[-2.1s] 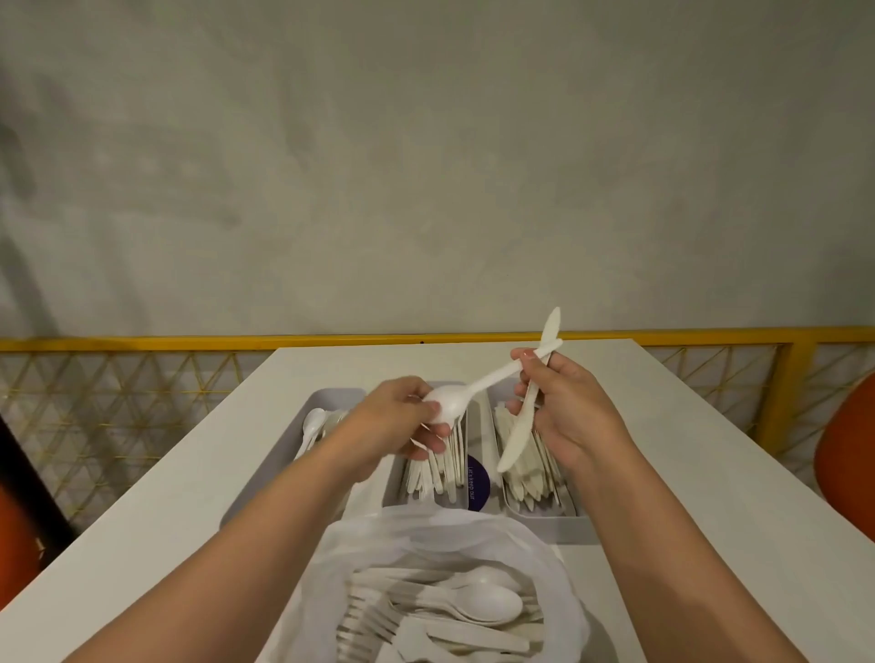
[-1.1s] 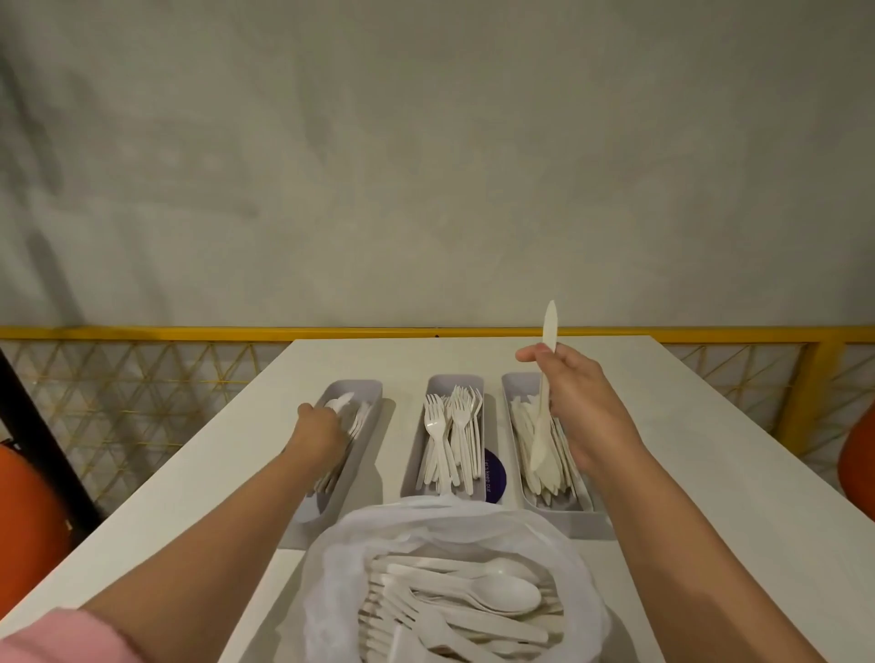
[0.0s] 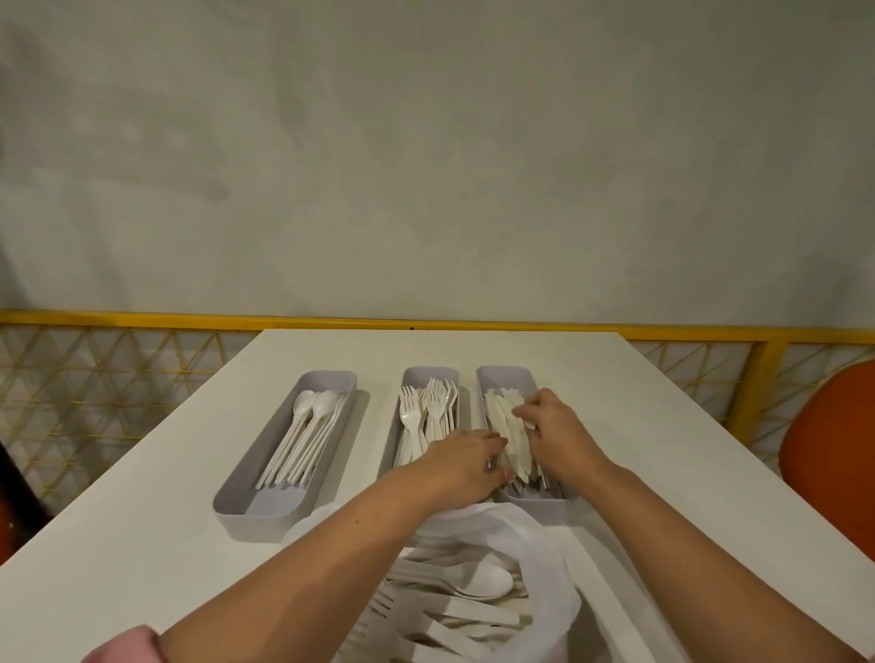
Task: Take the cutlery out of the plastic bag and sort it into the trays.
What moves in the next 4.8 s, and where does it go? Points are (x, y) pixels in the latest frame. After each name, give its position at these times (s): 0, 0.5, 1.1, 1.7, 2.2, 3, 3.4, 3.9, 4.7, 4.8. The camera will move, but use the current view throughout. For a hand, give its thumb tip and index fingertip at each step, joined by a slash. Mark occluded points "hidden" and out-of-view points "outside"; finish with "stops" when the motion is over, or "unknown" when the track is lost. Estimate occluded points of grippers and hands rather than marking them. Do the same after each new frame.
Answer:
white plastic bag: (444, 588) (444, 588) (415, 659) outside outside (434, 646) (434, 610) stops
bunch of mixed white cutlery: hidden hidden hidden (404, 584) (408, 609) (453, 474) (462, 437) (475, 427) (536, 398) (548, 397)
white plastic knife: hidden hidden hidden hidden hidden hidden hidden hidden (448, 349) (433, 334)
left hand: (511, 465)/(504, 434) (482, 436)/(490, 408) (385, 584)/(381, 525) (343, 627)/(351, 541) (343, 611)/(346, 537) (356, 592)/(367, 543) (374, 553)/(379, 505) (456, 448)/(426, 452) (370, 374)/(389, 389) (356, 363)/(375, 371)
right hand: (529, 425)/(512, 408) (495, 439)/(486, 403) (390, 631)/(386, 546) (416, 628)/(436, 610) outside/(396, 602) (422, 447)/(415, 394) (443, 401)/(435, 392) (464, 391)/(450, 392) (537, 367)/(548, 369) (543, 365)/(550, 369)

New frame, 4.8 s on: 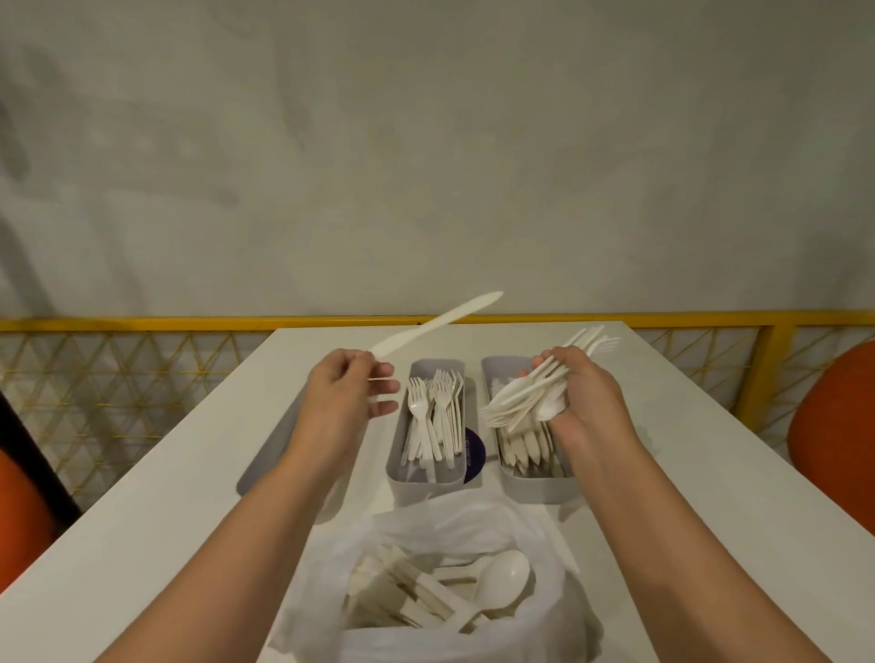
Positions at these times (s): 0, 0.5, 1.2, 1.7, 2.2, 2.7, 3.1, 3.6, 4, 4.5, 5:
bunch of mixed white cutlery: (547, 381) (554, 375) (544, 389) (527, 403) (531, 406) (525, 401) (488, 408) (498, 394) (498, 390) (497, 391) (491, 399)
white plastic knife: (435, 324) (485, 367) hidden hidden hidden hidden hidden hidden hidden hidden hidden
white plastic spoon: hidden hidden hidden hidden (480, 390) (398, 357) (399, 389) (409, 382) (333, 339) (307, 408) hidden
white plastic fork: hidden hidden hidden hidden (491, 372) (409, 351) (439, 374) (459, 372) (465, 361) (464, 364) (453, 377)
white plastic fork: hidden hidden hidden hidden (528, 406) (524, 398) (487, 408) (496, 405) (496, 400) (495, 401) (490, 411)
left hand: (363, 354)/(381, 360) (463, 331)/(467, 340) (534, 313)/(522, 337) (506, 337)/(509, 355) (478, 330)/(480, 347) (387, 301)/(394, 309) (427, 321)/(428, 329) (446, 314)/(451, 325) (309, 310)/(309, 313) (281, 408)/(281, 405) (405, 349)/(412, 357)
right hand: (542, 351)/(547, 354) (538, 335)/(547, 333) (520, 356)/(517, 345) (503, 366)/(492, 364) (499, 369)/(477, 364) (495, 366)/(493, 364) (444, 380)/(446, 377) (456, 381)/(459, 383) (459, 368)/(465, 377) (458, 371)/(465, 382) (447, 385)/(450, 390)

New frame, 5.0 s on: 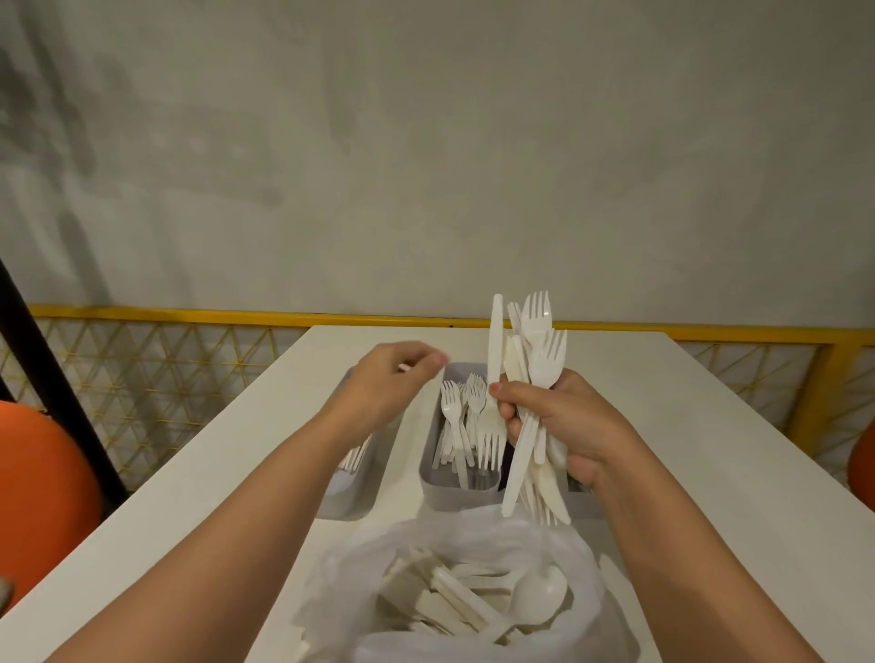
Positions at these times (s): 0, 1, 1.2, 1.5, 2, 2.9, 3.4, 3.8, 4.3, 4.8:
bunch of mixed white cutlery: (533, 407) (562, 402) (562, 402) (562, 405) (583, 404) (585, 413) (574, 419) (568, 430) (585, 423) (588, 422)
white plastic fork: (494, 383) (470, 423) hidden hidden hidden hidden hidden hidden hidden hidden
white plastic fork: (532, 420) (559, 409) (559, 409) (557, 410) (560, 406) (457, 421) hidden hidden hidden hidden
white plastic fork: hidden hidden hidden hidden (588, 378) (589, 394) (576, 398) (563, 402) (493, 337) (466, 423)
white plastic knife: hidden hidden hidden hidden hidden hidden (574, 433) (581, 459) (593, 441) (594, 434)
left hand: (445, 352)/(451, 360) (470, 415)/(480, 411) (457, 421)/(483, 406) (512, 383)/(521, 397) (538, 422)/(531, 454) (468, 423)/(463, 447) (514, 361)/(516, 373) (570, 359)/(548, 349) (472, 304)/(472, 309) (461, 389)/(460, 382)
right hand: (488, 391)/(491, 395) (516, 372)/(516, 372) (516, 372)/(516, 373) (517, 373)/(519, 374) (542, 348)/(552, 372) (554, 352)/(555, 372) (534, 368)/(537, 380) (522, 377)/(515, 360) (525, 379)/(528, 385) (533, 370)/(534, 377)

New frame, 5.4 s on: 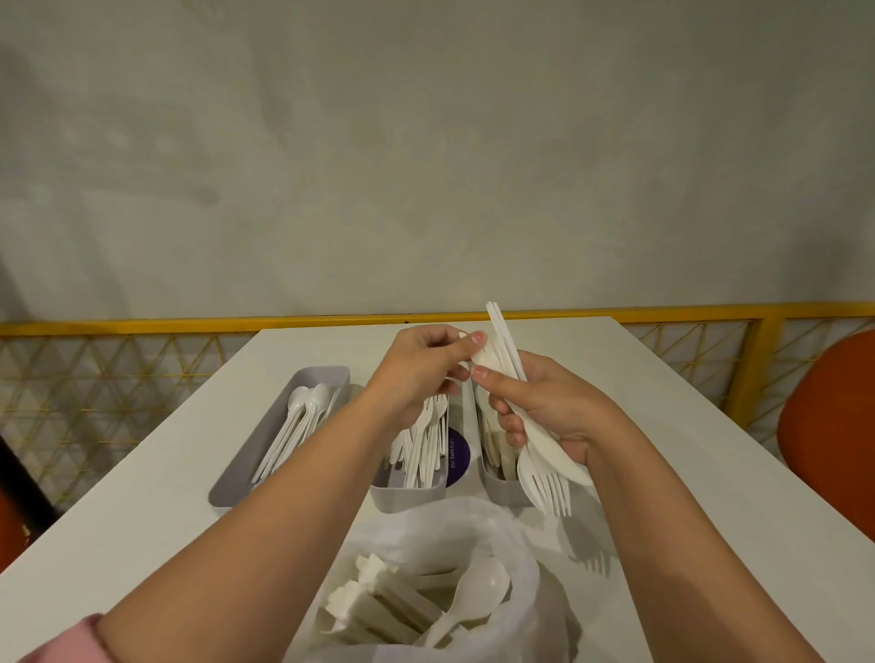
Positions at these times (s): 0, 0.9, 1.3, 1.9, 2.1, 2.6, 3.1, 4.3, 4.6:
bunch of mixed white cutlery: (524, 410) (570, 386) (600, 362) (641, 367) (651, 380) (671, 381) (657, 372) (572, 378) (572, 377)
white plastic knife: (524, 416) (467, 348) (478, 389) hidden hidden hidden hidden hidden hidden
white plastic fork: hidden hidden hidden outside outside (654, 640) hidden (404, 414) (405, 414)
small stack of white forks: hidden (568, 408) (593, 386) (633, 391) (645, 404) (662, 408) (649, 398) (565, 401) (565, 402)
left hand: (485, 334)/(480, 350) (404, 309)/(408, 322) (453, 363)/(452, 374) (575, 432)/(575, 423) (621, 537)/(627, 516) (650, 621)/(658, 605) (585, 472)/(580, 483) (413, 426)/(414, 443) (399, 434)/(406, 443)
right hand: (467, 366)/(467, 372) (547, 344)/(541, 349) (574, 318)/(572, 324) (616, 321)/(610, 327) (625, 331)/(623, 341) (646, 335)/(637, 339) (630, 320)/(620, 327) (549, 325)/(536, 332) (551, 324)/(535, 330)

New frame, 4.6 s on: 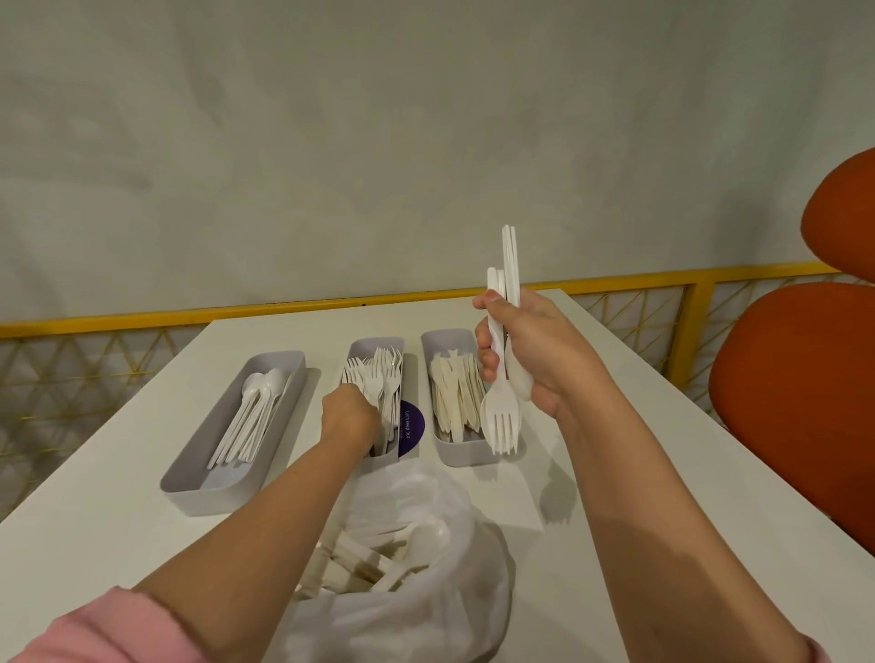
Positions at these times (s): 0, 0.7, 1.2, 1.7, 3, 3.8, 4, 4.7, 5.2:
bunch of mixed white cutlery: (505, 340) (532, 313) (519, 325) (479, 351) (483, 336) (428, 361) (413, 358) (372, 351) (339, 354)
small stack of white forks: (499, 364) (495, 352) (428, 345) (410, 346) (358, 395) hidden hidden hidden hidden
white plastic spoon: hidden hidden hidden (401, 331) (426, 310) (323, 334) (260, 365) (252, 412) hidden
left hand: (355, 410)/(361, 418) (487, 398)/(500, 388) (382, 352)/(396, 343) (365, 321)/(367, 292) (377, 392)/(369, 394) (330, 337)/(342, 347) (260, 366)/(269, 378) (261, 410)/(262, 410) (307, 356)/(342, 384)
right hand: (482, 292)/(469, 299) (510, 286)/(495, 292) (493, 292)/(480, 323) (433, 358)/(424, 351) (459, 335)/(449, 344) (404, 329)/(394, 352) (391, 323)/(380, 354) (364, 332)/(353, 344) (326, 360)/(324, 349)

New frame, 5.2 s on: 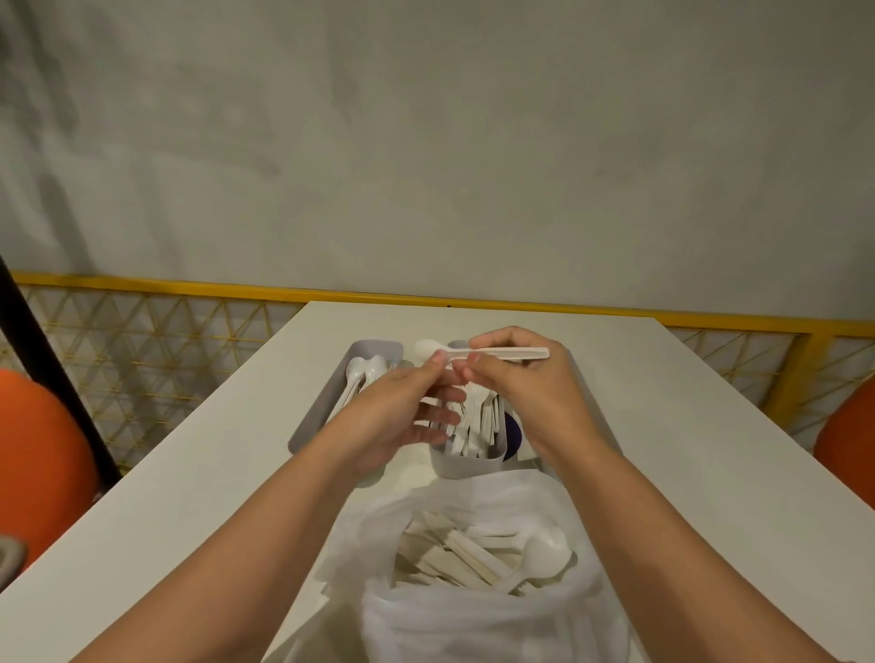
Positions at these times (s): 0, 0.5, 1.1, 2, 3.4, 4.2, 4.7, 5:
white plastic bag: (476, 574) (476, 574) (476, 574) (481, 594) (484, 562) stops
bunch of mixed white cutlery: (479, 354) (404, 371) (353, 393) hidden hidden hidden hidden hidden
bunch of white knives and spoons: hidden hidden hidden (462, 551) (495, 446) (462, 361) (446, 345) (436, 330)
left hand: (446, 351)/(473, 383) (395, 357)/(413, 366) (341, 388)/(336, 395) (409, 488)/(405, 501) (410, 485)/(430, 451) (504, 376)/(499, 391) (462, 332)/(477, 346) (449, 327)/(458, 328)
right hand: (468, 358)/(467, 347) (423, 415)/(410, 387) (433, 442)/(423, 430) (470, 550)/(471, 545) (470, 397)/(457, 402) (431, 324)/(417, 342) (427, 304)/(424, 324) (431, 305)/(434, 321)

